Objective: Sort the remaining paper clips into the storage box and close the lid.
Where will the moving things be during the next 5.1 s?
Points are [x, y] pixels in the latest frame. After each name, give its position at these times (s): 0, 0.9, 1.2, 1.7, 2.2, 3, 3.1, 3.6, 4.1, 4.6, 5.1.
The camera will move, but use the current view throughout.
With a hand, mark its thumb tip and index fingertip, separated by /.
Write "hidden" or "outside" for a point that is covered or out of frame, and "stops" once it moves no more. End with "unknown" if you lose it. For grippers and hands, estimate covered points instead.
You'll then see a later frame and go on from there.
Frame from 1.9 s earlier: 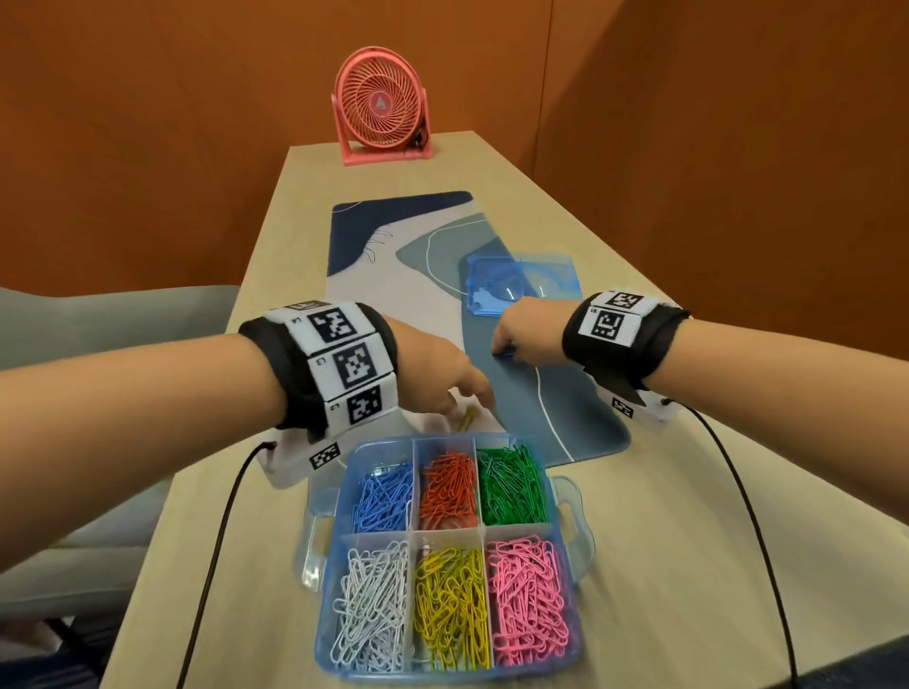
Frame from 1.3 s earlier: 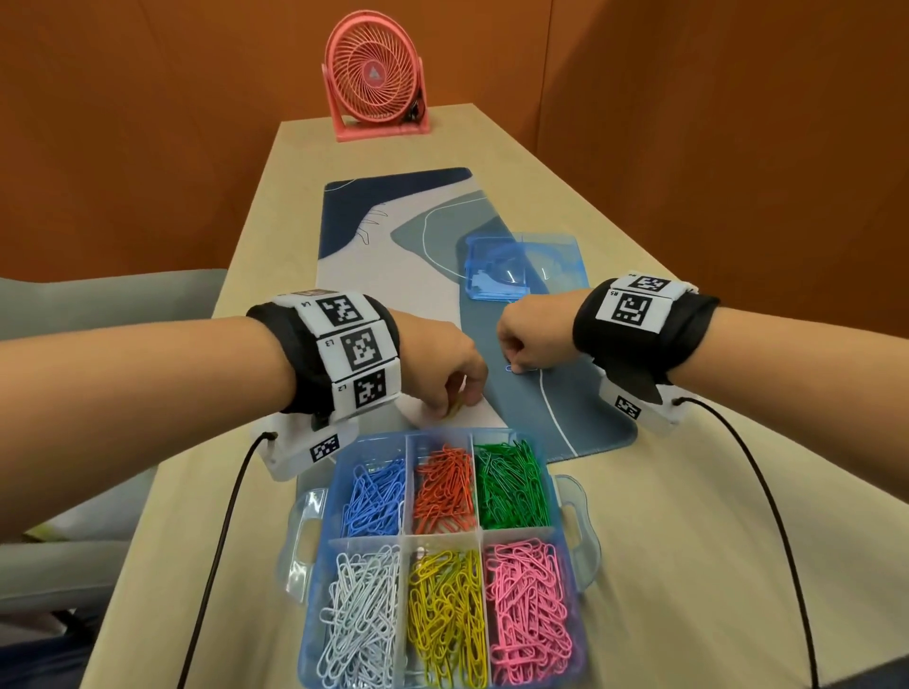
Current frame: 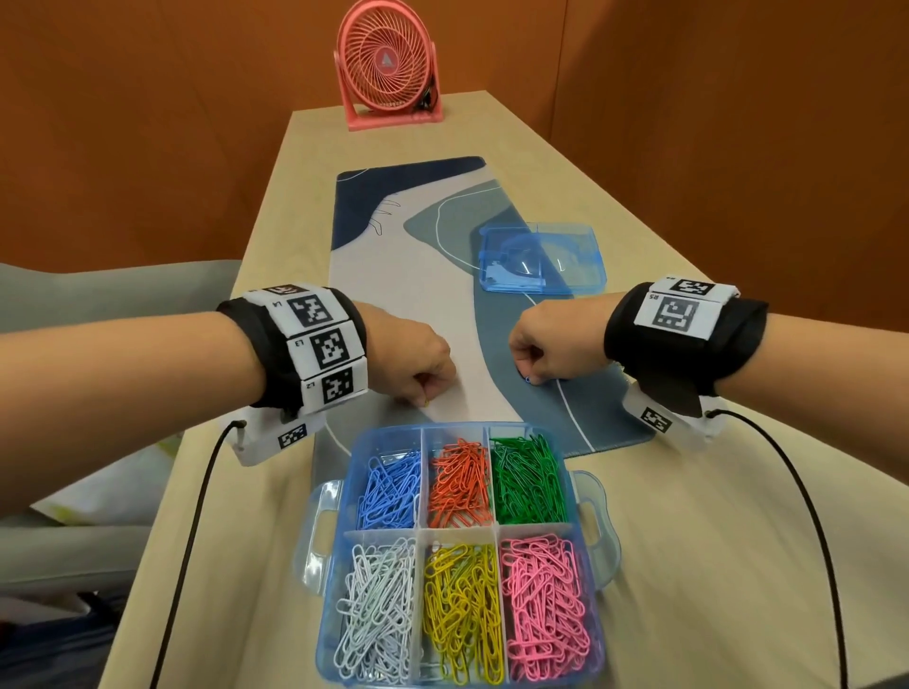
blue compartment storage box: [460, 551] [460, 551] [460, 551] [460, 551] [460, 551] [471, 415] [473, 398] [477, 379] stops
yellow paper clip: hidden hidden [330, 559] [427, 569] hidden hidden hidden hidden hidden hidden hidden
blue paper clip: [527, 379] [438, 443] hidden hidden hidden hidden hidden hidden hidden hidden hidden
left hand: [425, 395]/[425, 395] [347, 482]/[358, 485] [334, 547]/[338, 553] [415, 563]/[419, 559] [458, 585]/[455, 568] [380, 384]/[373, 359] [385, 370]/[384, 342] [398, 360]/[388, 339] [425, 515]/[432, 515] [424, 381]/[424, 381] [408, 334]/[407, 333]
right hand: [532, 371]/[534, 382] [455, 428]/[437, 440] [417, 461]/[394, 462] [493, 418]/[495, 417] [501, 418]/[503, 422] [514, 321]/[514, 336] [514, 306]/[511, 320] [519, 291]/[519, 298] [533, 301]/[509, 307] [532, 300]/[507, 305] [525, 292]/[513, 303]

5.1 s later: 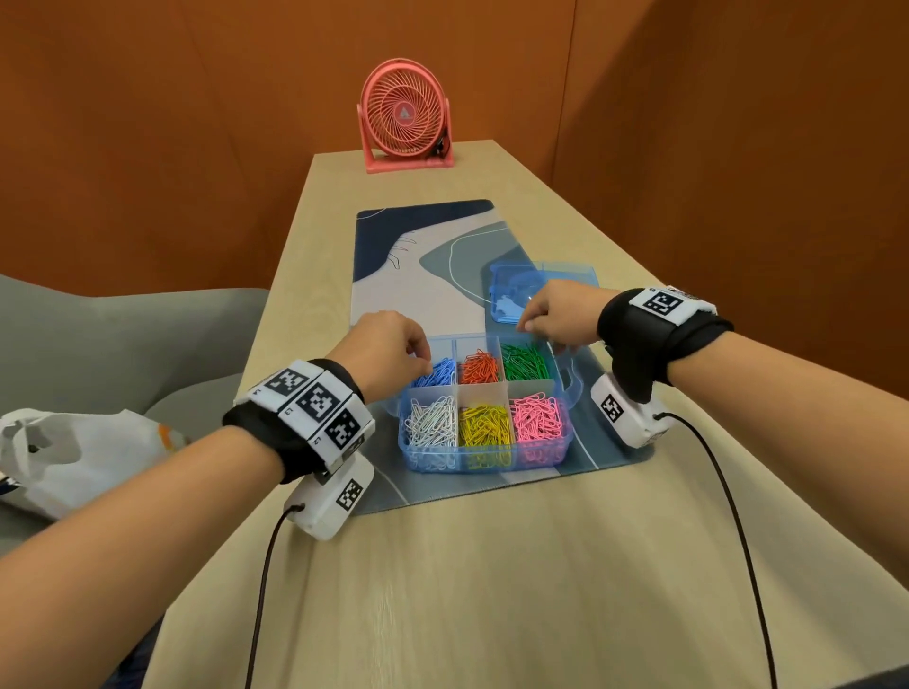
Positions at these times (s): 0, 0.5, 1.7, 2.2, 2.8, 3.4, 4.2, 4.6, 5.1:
translucent blue lid: [541, 288] [540, 296] [472, 307] [473, 359] [484, 377] stops
left hand: [428, 358]/[427, 357] [419, 355]/[417, 351] [405, 343]/[399, 319] [408, 326]/[413, 318] [404, 362]/[406, 364] [415, 371]/[408, 373] [415, 375]/[401, 378] [401, 374]/[388, 381] [398, 387]/[396, 385]
right hand: [534, 324]/[522, 333] [554, 325]/[543, 324] [538, 293]/[526, 292] [512, 299]/[504, 300] [538, 332]/[548, 335] [536, 341]/[542, 337] [529, 358]/[537, 336] [542, 362]/[551, 354] [547, 363]/[554, 361]

